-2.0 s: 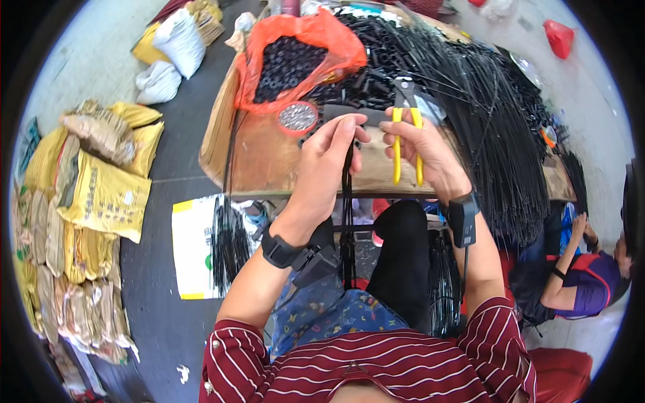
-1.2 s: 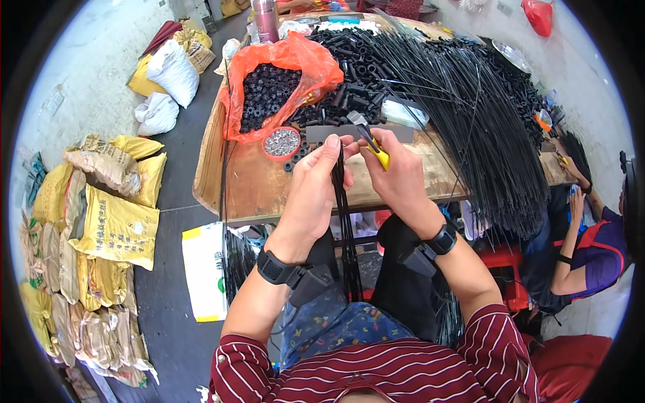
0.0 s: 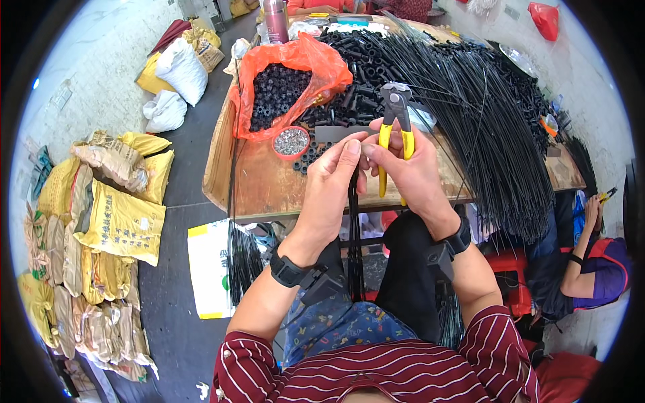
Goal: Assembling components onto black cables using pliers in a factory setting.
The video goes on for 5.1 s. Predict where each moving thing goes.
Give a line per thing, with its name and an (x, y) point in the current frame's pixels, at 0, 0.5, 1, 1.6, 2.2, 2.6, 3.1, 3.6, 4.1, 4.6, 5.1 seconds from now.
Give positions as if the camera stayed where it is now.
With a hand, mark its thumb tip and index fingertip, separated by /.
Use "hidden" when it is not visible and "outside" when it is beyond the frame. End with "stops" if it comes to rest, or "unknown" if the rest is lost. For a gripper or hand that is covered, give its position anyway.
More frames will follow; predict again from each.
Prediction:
yellow-handled pliers: (396, 131) (395, 139) (395, 140) (392, 183) (395, 173) (382, 178) (393, 175) (399, 154) (399, 160) (380, 161) (401, 167)
assembled bundle of black rods: (355, 222) (354, 222) (353, 222) (343, 224) (336, 224) (335, 225) (335, 226) (353, 226) (133, 258) (190, 261) hidden
right hand: (368, 148)/(372, 125) (370, 149)/(371, 129) (367, 153)/(372, 131) (376, 179)/(373, 193) (372, 175)/(387, 191) (363, 177)/(369, 183) (365, 179)/(377, 184) (394, 158)/(404, 153) (397, 159)/(405, 145) (376, 165)/(387, 150) (441, 148)/(468, 125)

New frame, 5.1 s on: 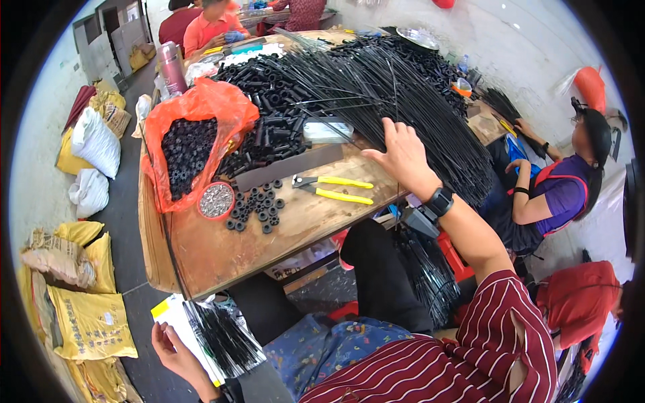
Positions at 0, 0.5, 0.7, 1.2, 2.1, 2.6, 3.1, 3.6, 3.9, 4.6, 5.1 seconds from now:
bunch of loose black rods: hidden hidden hidden (391, 125) (371, 115) (357, 149) (350, 147) (333, 142) (337, 119) (374, 129) (395, 95)
left hand: (169, 329)/(158, 322) (256, 290)/(248, 278) (302, 272)/(296, 262) (357, 258)/(355, 250) (354, 250)/(353, 245) (360, 168)/(353, 172) (359, 131)/(361, 144) (341, 106)/(339, 126) (339, 92)/(340, 106) (332, 92)/(347, 118) (303, 148)/(302, 143)
right hand: (367, 153)/(387, 123) (396, 156)/(402, 120) (391, 160)/(404, 119) (384, 137)/(390, 133) (365, 120)/(369, 127) (343, 151)/(350, 160) (346, 158)/(349, 157) (373, 126)/(368, 130) (353, 131)/(337, 129) (361, 120)/(359, 138) (383, 81)/(378, 101)

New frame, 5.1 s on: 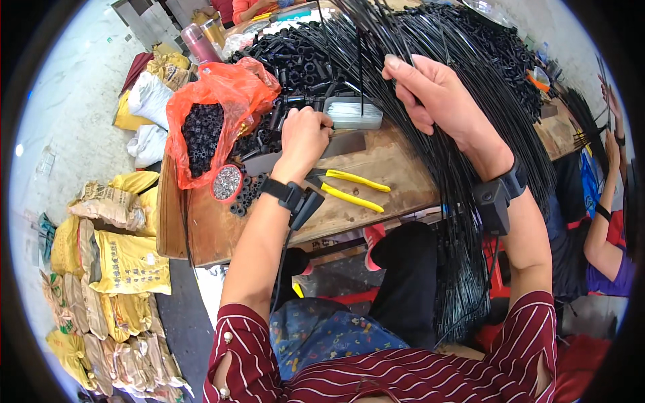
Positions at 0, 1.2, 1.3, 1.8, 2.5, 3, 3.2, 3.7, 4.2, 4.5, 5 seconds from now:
bunch of loose black rods: (411, 79) (406, 56) (415, 54) (415, 71) (436, 86) (429, 90) (429, 89) (429, 95) (430, 90) (438, 94) (430, 97)
left hand: (325, 130)/(325, 124) (331, 111)/(323, 95) (334, 138)/(331, 122) (354, 165)/(349, 160) (345, 163)/(344, 161) (348, 163)/(347, 160) (346, 165)/(345, 160) (349, 167)/(346, 163) (342, 128)/(337, 126) (335, 101)/(332, 100) (337, 117)/(336, 111)
right hand: (389, 60)/(389, 86) (379, 27)/(372, 47) (383, 1)/(389, 35) (381, 15)/(385, 44) (412, 29)/(415, 59) (401, 37)/(406, 66) (402, 42)/(408, 72) (399, 46)/(405, 76) (407, 54)/(414, 88) (414, 59)/(421, 95) (409, 67)/(412, 100)

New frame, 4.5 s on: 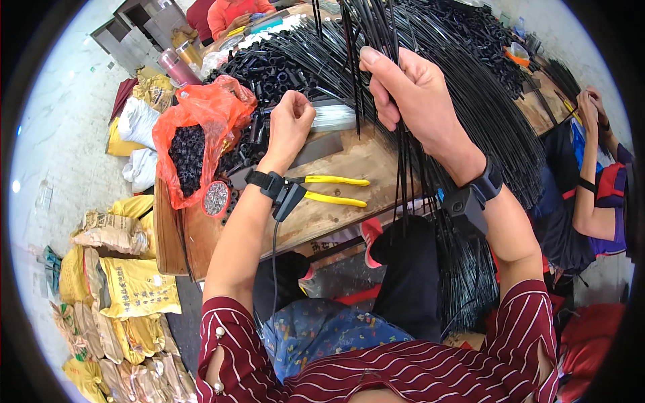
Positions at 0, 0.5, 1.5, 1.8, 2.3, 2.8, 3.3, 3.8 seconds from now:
yellow-handled pliers: (326, 188) (326, 188) (328, 203) (356, 193) (322, 258) stops
bunch of loose black rods: (395, 86) (388, 90) (348, 49) (330, 40) (294, 85) (269, 96) (266, 114) (319, 78)
left hand: (309, 106)/(306, 106) (313, 122)/(312, 116) (320, 207)/(338, 181) (353, 201)/(374, 175) (330, 222)/(333, 206) (258, 106)/(259, 114) (264, 105)/(273, 119) (237, 98)/(251, 102)
right hand: (365, 56)/(379, 89) (361, 64)/(371, 95) (310, 1)/(316, 27) outside/(304, 3) (267, 82)/(276, 92) (271, 116)/(281, 143) (275, 126)/(276, 143) (311, 82)/(307, 105)

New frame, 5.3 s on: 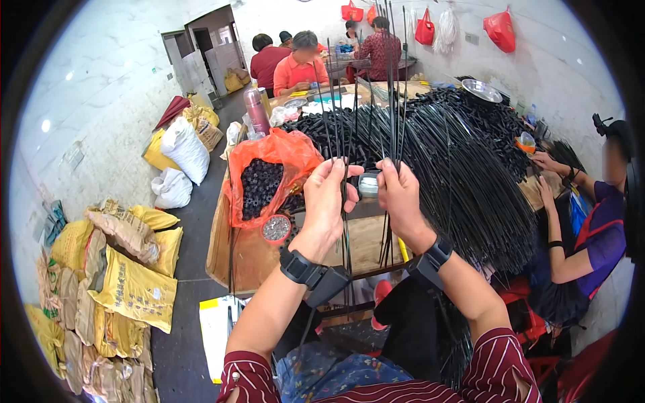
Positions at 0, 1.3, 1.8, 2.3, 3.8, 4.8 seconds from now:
bunch of loose black rods: (368, 166) (370, 166) (367, 169) (357, 169) (317, 169) (329, 188)
left hand: (340, 159)/(349, 164) (343, 151)/(349, 154) (332, 155)/(339, 156) (354, 152)/(354, 159) (316, 148)/(327, 151) (331, 168)/(339, 175)
right hand: (386, 161)/(378, 169) (366, 172)/(367, 160) (378, 171)/(381, 159) (360, 192)/(360, 182) (401, 178)/(387, 178) (380, 198)/(370, 197)

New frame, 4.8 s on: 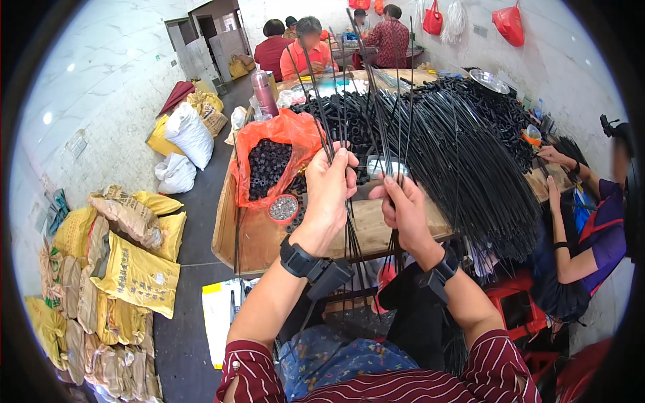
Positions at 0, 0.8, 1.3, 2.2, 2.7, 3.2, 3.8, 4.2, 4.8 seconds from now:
bunch of loose black rods: (340, 166) (350, 163) (351, 163) (329, 160) (369, 189) (364, 203) (363, 210) (351, 199) (391, 223)
left hand: (343, 146)/(351, 153) (368, 144)/(351, 140) (368, 144)/(354, 140) (329, 138)/(337, 142) (379, 164)/(383, 165) (381, 191)/(385, 181) (372, 198)/(385, 198) (359, 178)/(373, 180) (391, 249)/(401, 247)
right hand: (390, 178)/(380, 177) (387, 196)/(373, 202) (387, 195)/(373, 199) (450, 129)/(443, 134) (451, 152)/(457, 144) (384, 192)/(364, 167) (372, 199)/(354, 182) (370, 191)/(365, 187) (376, 187)/(367, 179)

